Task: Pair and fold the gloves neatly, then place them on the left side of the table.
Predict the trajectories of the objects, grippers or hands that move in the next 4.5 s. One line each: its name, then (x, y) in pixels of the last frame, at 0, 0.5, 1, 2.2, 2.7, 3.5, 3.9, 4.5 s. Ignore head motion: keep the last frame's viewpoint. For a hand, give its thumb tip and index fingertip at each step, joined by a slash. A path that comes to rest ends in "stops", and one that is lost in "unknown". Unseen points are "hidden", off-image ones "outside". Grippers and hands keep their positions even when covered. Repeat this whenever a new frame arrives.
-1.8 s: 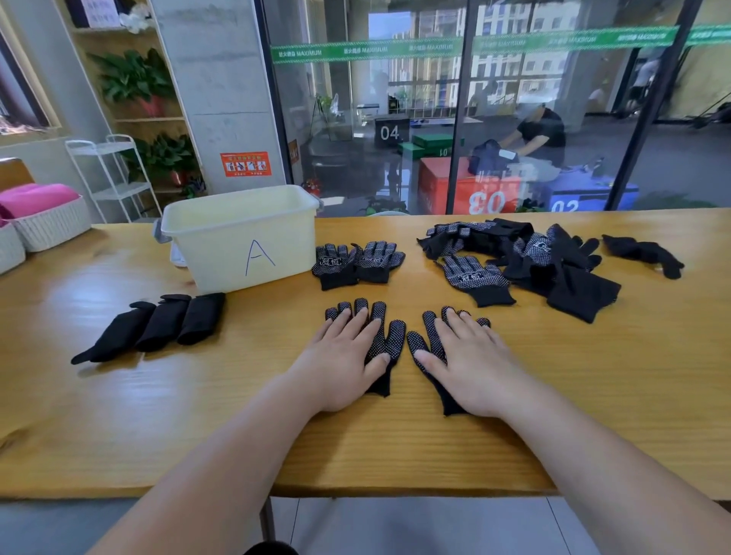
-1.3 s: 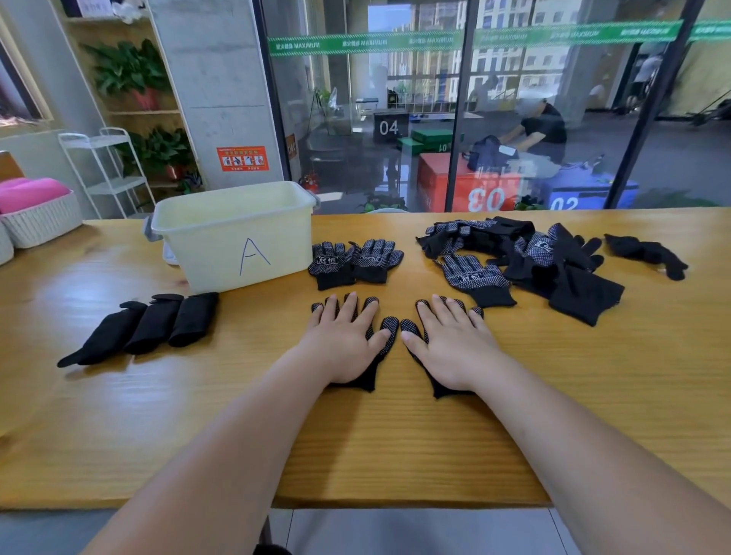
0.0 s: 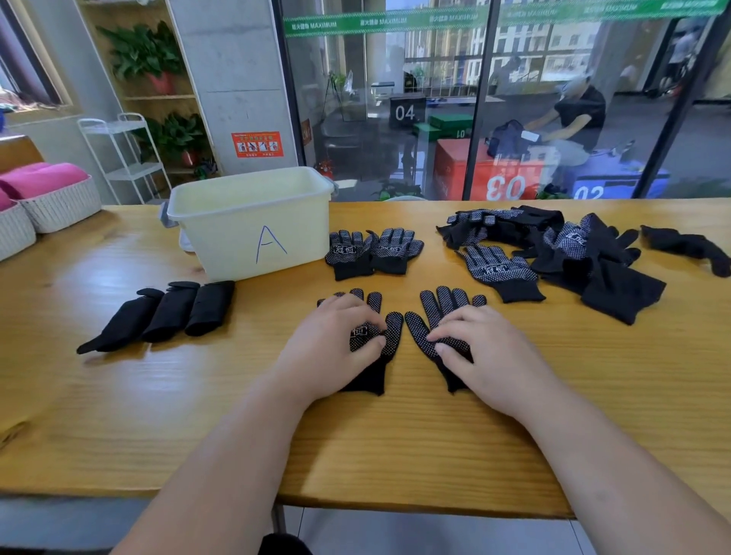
black dotted work glove: (365, 343) (361, 337) (376, 318) (548, 282) (482, 305) (433, 310) (435, 315) (431, 327)
left hand: (381, 337)/(384, 325) (373, 355)/(366, 347) (372, 303)/(371, 307) (436, 361)/(436, 315) (426, 357)/(405, 297) (420, 353)/(390, 282) (431, 364)/(394, 285) (433, 382)/(394, 286)
right hand: (438, 341)/(427, 333) (446, 343)/(431, 342) (441, 319)/(434, 311) (585, 258)/(578, 258) (491, 228)/(473, 236) (450, 329)/(441, 323) (455, 335)/(443, 327) (449, 354)/(437, 346)

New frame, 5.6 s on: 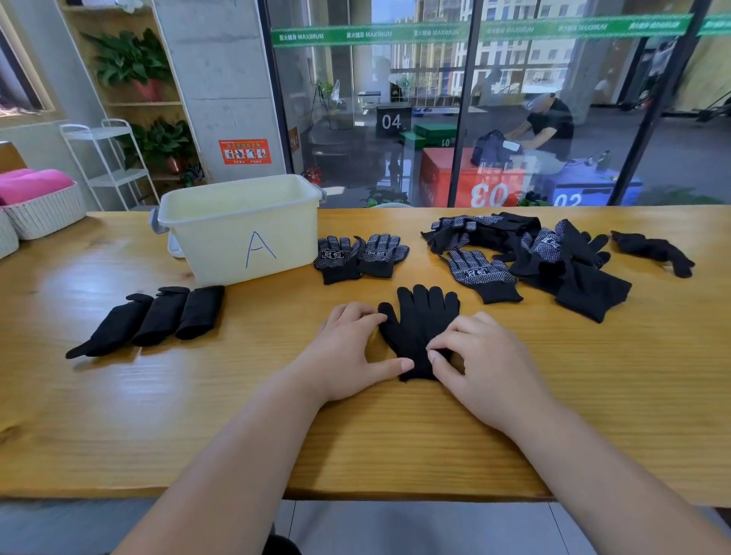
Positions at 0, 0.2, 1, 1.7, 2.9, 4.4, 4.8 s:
black dotted work glove: (419, 330) (411, 331) (412, 331) (401, 349) (419, 336) (415, 321) (418, 319)
left hand: (411, 359)/(383, 313) (412, 363)/(382, 311) (391, 324)/(373, 298) (368, 303)/(363, 301) (409, 363)/(404, 327) (390, 351)/(393, 344) (396, 344)/(395, 337)
right hand: (433, 351)/(431, 350) (418, 339)/(416, 309) (378, 308)/(403, 279) (368, 314)/(390, 288) (434, 354)/(433, 316) (426, 365)/(431, 344) (436, 341)/(430, 323)

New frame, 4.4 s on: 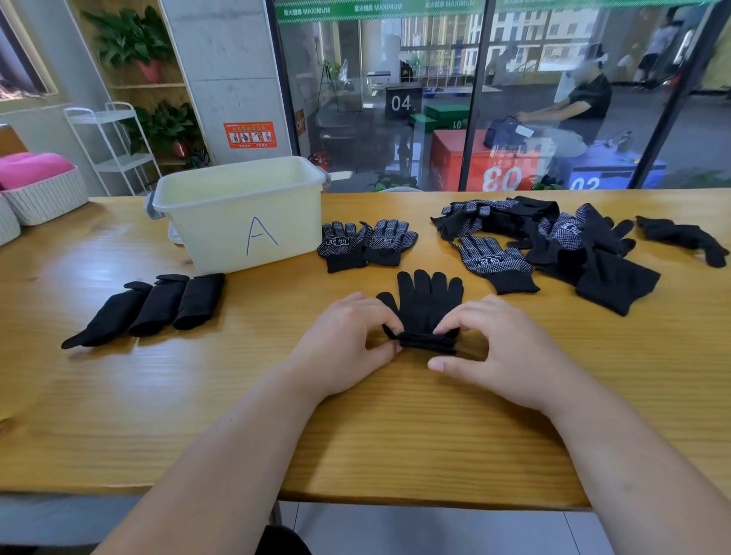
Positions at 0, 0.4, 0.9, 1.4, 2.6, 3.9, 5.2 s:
black dotted work glove: (424, 314) (427, 311) (428, 316) (426, 315) (425, 318) (434, 324) (414, 340)
left hand: (397, 345)/(400, 337) (403, 337)/(402, 331) (403, 333)/(409, 322) (416, 344)/(411, 321) (402, 319)/(405, 311) (421, 330)/(427, 307) (388, 322)/(389, 317)
right hand: (434, 360)/(440, 338) (446, 335)/(439, 315) (446, 336)/(446, 315) (437, 343)/(436, 323) (459, 322)/(438, 318) (455, 318)/(447, 295) (433, 331)/(418, 323)

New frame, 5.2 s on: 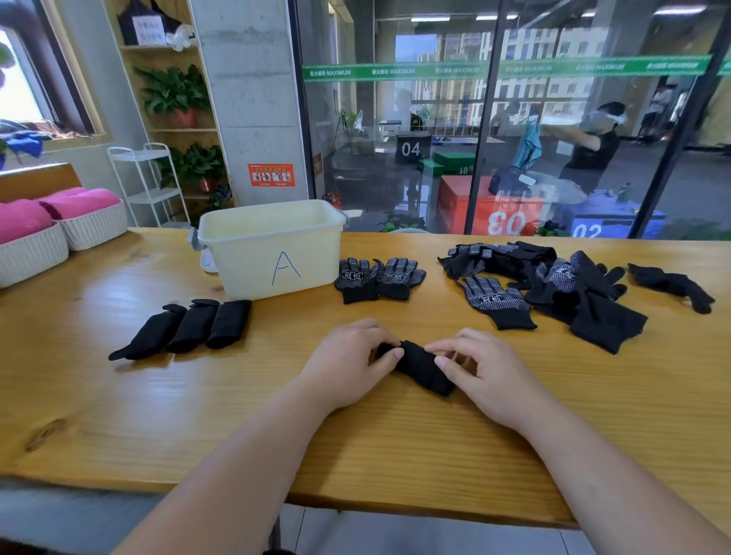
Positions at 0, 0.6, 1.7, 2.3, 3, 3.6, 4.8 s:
black dotted work glove: (421, 366) (350, 353) (262, 320) stops
black dotted work glove: (399, 278) (399, 278) (399, 278) (399, 278) (399, 278) (400, 275) (431, 292)
black dotted work glove: (605, 322) (605, 322) (605, 322) (605, 322) (605, 322) (605, 322) (573, 320)
left hand: (399, 349)/(399, 345) (298, 349)/(301, 342) (232, 332)/(224, 314) (253, 337)/(239, 320) (398, 328)/(386, 308) (425, 309)/(405, 290) (453, 328)/(449, 321)
right hand: (439, 359)/(425, 351) (357, 344)/(351, 330) (269, 317)/(268, 304) (287, 323)/(291, 306) (418, 332)/(424, 309) (457, 322)/(468, 305) (480, 332)/(505, 331)

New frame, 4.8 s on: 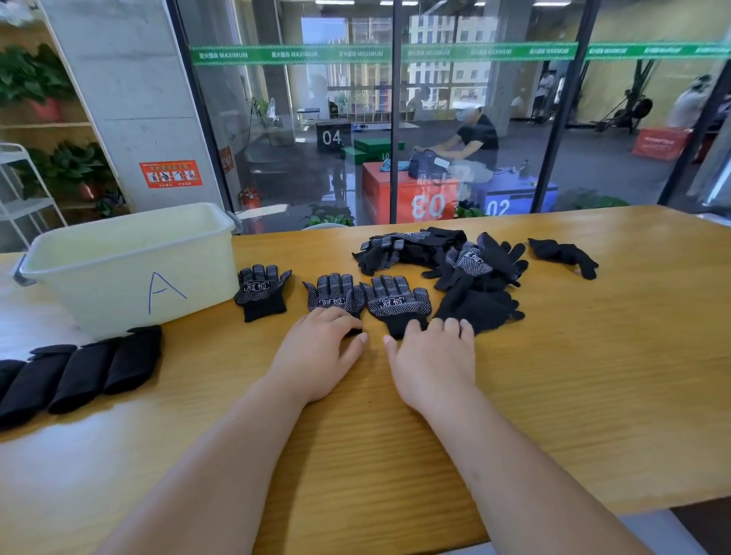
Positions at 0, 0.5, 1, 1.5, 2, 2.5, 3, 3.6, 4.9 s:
black dotted work glove: (337, 298) (330, 305) (323, 303) (311, 306) (290, 307) stops
black dotted work glove: (397, 303) (358, 308) stops
black dotted work glove: (480, 308) (467, 319) (466, 318) (456, 319) (385, 318) (380, 331) (381, 344) (375, 343) (304, 318)
black dotted work glove: (473, 263) (473, 263) (473, 263) (473, 263) (473, 263) (473, 263) (473, 263) (468, 266) (410, 366)
left hand: (364, 334)/(362, 325) (356, 337)/(352, 340) (356, 337)/(359, 328) (359, 339)/(354, 335) (346, 324)/(341, 313) (332, 320)/(321, 297) (370, 339)/(361, 320) (360, 338)/(358, 314) (291, 236)/(295, 250)
right hand: (392, 334)/(419, 327) (418, 346)/(411, 328) (434, 346)/(409, 320) (396, 347)/(392, 335) (399, 315)/(375, 300) (425, 323)/(414, 315) (418, 314)/(422, 325) (455, 295)/(458, 283) (406, 362)/(392, 369)

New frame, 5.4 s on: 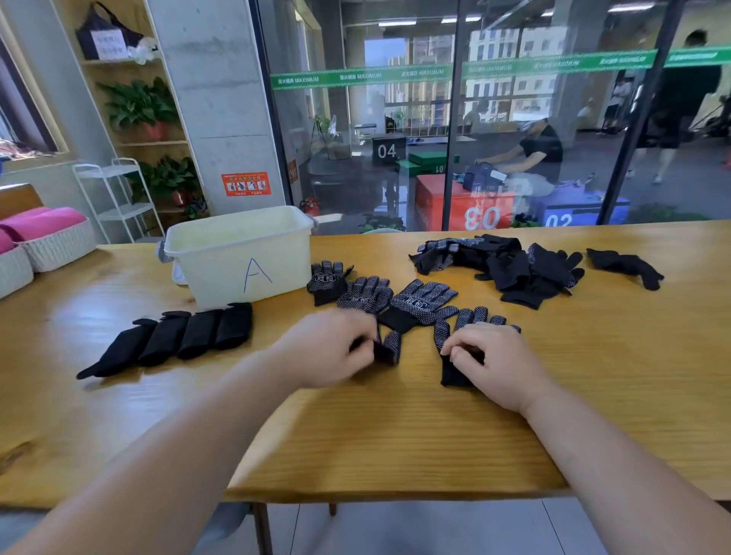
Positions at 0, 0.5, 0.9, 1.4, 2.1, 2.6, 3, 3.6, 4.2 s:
black dotted work glove: (364, 296) (364, 296) (378, 277) (382, 284) stops
black dotted work glove: (418, 303) (418, 303) (444, 285) stops
black dotted work glove: (383, 347) (376, 337) (376, 337) (376, 337) (346, 351) stops
black dotted work glove: (463, 341) (478, 325) (478, 325) (478, 325) (430, 360) (393, 357) (378, 360) (381, 362) (397, 372)
left hand: (370, 345)/(364, 348) (376, 341)/(359, 312) (397, 323)/(378, 295) (404, 327)/(384, 294) (384, 367)/(363, 331) (359, 344)/(356, 327) (368, 358)/(356, 324) (364, 361)/(363, 329) (364, 360)/(361, 329)
right hand: (456, 347)/(443, 355) (417, 339)/(409, 313) (427, 319)/(430, 297) (423, 322)/(430, 296) (419, 353)/(431, 331) (384, 363)/(396, 325) (374, 358)/(388, 324) (378, 364)/(379, 332) (389, 356)/(387, 328)

